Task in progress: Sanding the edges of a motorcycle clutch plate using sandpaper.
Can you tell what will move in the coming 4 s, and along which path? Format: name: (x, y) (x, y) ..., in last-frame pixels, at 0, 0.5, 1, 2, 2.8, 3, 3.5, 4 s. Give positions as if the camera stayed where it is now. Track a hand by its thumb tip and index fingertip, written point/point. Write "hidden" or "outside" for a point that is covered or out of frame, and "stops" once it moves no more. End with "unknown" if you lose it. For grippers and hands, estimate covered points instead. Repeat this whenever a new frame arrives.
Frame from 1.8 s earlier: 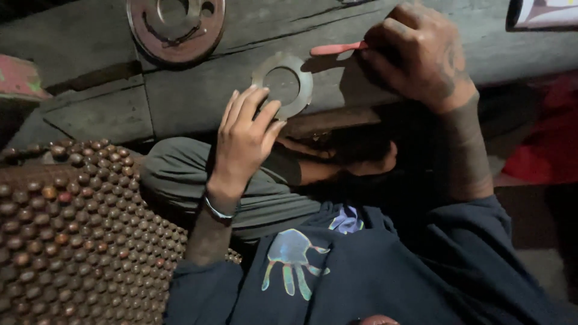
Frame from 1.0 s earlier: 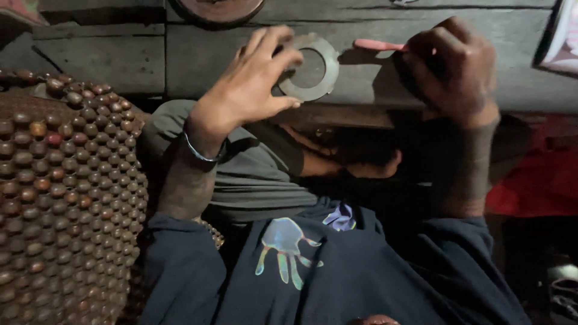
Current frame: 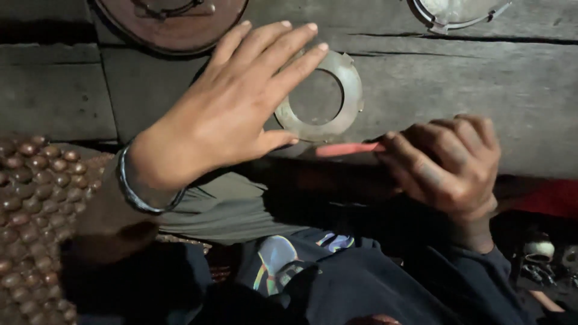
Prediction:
pink toothbrush: (372, 147) (366, 151) (398, 112) (366, 141) (433, 91) (382, 128) (387, 117) (414, 94)
left hand: (288, 137)/(321, 47) (289, 134)/(322, 71) (293, 129)/(320, 71) stops
right hand: (386, 140)/(389, 131) (384, 134)/(387, 126) (406, 116)/(410, 106) (376, 129)/(379, 120) (427, 97)/(432, 87) (390, 118)/(395, 114) (399, 111)/(402, 105) (404, 110)/(412, 97)

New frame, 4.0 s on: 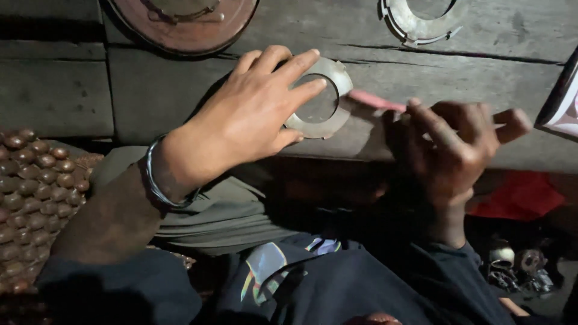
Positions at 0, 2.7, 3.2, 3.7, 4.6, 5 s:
pink toothbrush: (399, 108) (399, 101) (393, 99) (390, 97) (430, 72) (480, 66)
steel clutch plate ring: (312, 97) outside outside outside outside outside
tarnished clutch plate ring: (425, 4) (425, 4) (425, 4) (425, 4) (425, 4) outside
left hand: (293, 135)/(321, 86) outside outside outside outside (374, 25)/outside
right hand: (391, 121)/(398, 110) (401, 105)/(408, 91) (397, 98)/(404, 88) (394, 96)/(400, 88) (433, 78)/(442, 69) (481, 77)/(484, 69)

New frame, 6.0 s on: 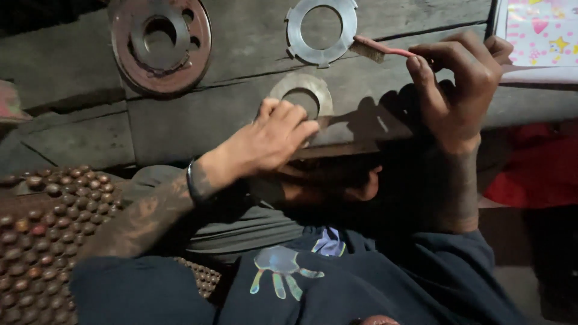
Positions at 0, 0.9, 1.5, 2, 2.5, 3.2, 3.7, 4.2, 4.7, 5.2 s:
pink toothbrush: (403, 52) (390, 47) (333, 120) (360, 104) (345, 108) (365, 104) (348, 126) (366, 88) (338, 116) (364, 88)
tarnished clutch plate ring: (301, 104) (273, 120) (276, 106) (283, 114) (279, 108) (279, 109) (285, 110) (281, 102) stops
left hand: (303, 137)/(314, 121) (286, 99)/(286, 87) (284, 105)/(291, 75) (285, 105)/(295, 80) (283, 97)/(290, 75) (284, 103)/(292, 75) (288, 145)/(297, 78) stops
right hand: (405, 60)/(410, 51) (395, 52)/(399, 40) (342, 118)/(341, 110) (372, 111)/(370, 92) (352, 114)/(355, 99) (372, 110)/(375, 93) (361, 133)/(356, 119) (371, 95)/(378, 78) (351, 125)/(345, 108) (371, 97)/(373, 82)

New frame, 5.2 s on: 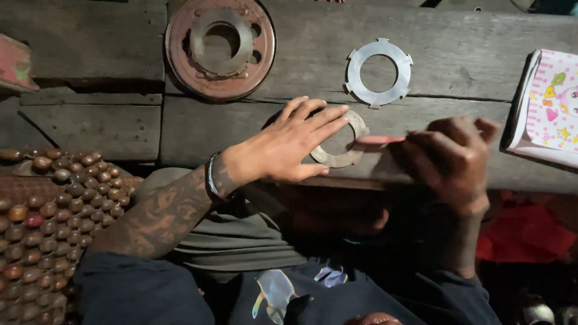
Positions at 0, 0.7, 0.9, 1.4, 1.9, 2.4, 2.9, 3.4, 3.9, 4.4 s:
pink toothbrush: (399, 139) (401, 145) (374, 167) (404, 148) (367, 170) (401, 146) (373, 165) (404, 146) (377, 169) (394, 155)
tarnished clutch plate ring: (336, 138) (334, 147) (333, 150) (335, 150) (333, 147) stops
left hand: (323, 172)/(346, 117) (327, 183)/(354, 120) (325, 183)/(355, 122) (328, 185)/(357, 122) (329, 188)/(355, 122) (326, 183)/(359, 128) (320, 175)/(364, 124) (311, 168)/(359, 118) (307, 165)/(354, 120) (308, 162)/(355, 123)
right hand: (405, 148)/(408, 135) (407, 158)/(412, 145) (380, 172)/(385, 164) (406, 157)/(419, 150) (366, 172)/(387, 167) (398, 148)/(424, 150) (372, 166)/(392, 164) (402, 148)/(419, 147) (376, 169)/(396, 171) (390, 155)/(412, 157)

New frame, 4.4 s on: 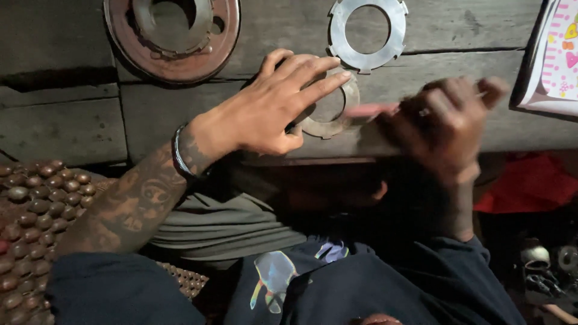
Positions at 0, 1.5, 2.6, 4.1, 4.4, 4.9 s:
pink toothbrush: (391, 108) (398, 107) (385, 117) (368, 131) (362, 134) (401, 100)
left hand: (293, 127)/(345, 75) (287, 128)/(333, 69) (299, 145)/(333, 75) (284, 130)/(336, 78) (324, 155)/(337, 73) (318, 152)/(339, 78)
right hand: (386, 109)/(411, 110) (393, 107)/(411, 103) (378, 117)/(396, 112) (371, 127)/(390, 129) (360, 139)/(370, 125) (392, 100)/(414, 96)

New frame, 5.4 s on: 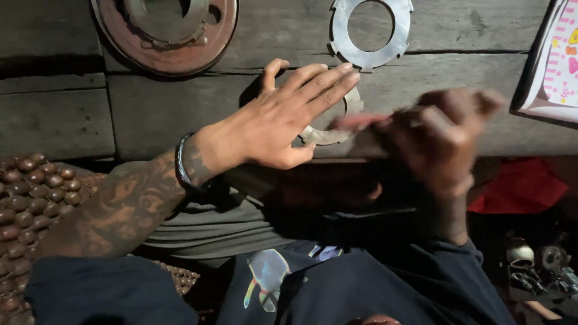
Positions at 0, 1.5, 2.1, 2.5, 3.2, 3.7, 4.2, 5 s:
pink toothbrush: (384, 119) (363, 131) (410, 101) (392, 115) (412, 109) (360, 147) (399, 110) (403, 110)
left hand: (306, 146)/(352, 80) (335, 160)/(345, 72) (312, 150)/(350, 77) (300, 146)/(344, 68) (290, 134)/(348, 77) (290, 137)/(347, 78) (311, 148)/(348, 73) (304, 148)/(354, 81)
right hand: (377, 117)/(399, 112) (365, 128)/(379, 127) (408, 100)/(429, 98) (387, 115)/(406, 111) (404, 112)/(426, 104) (359, 148)/(376, 143) (394, 110)/(417, 108) (397, 112)/(417, 107)

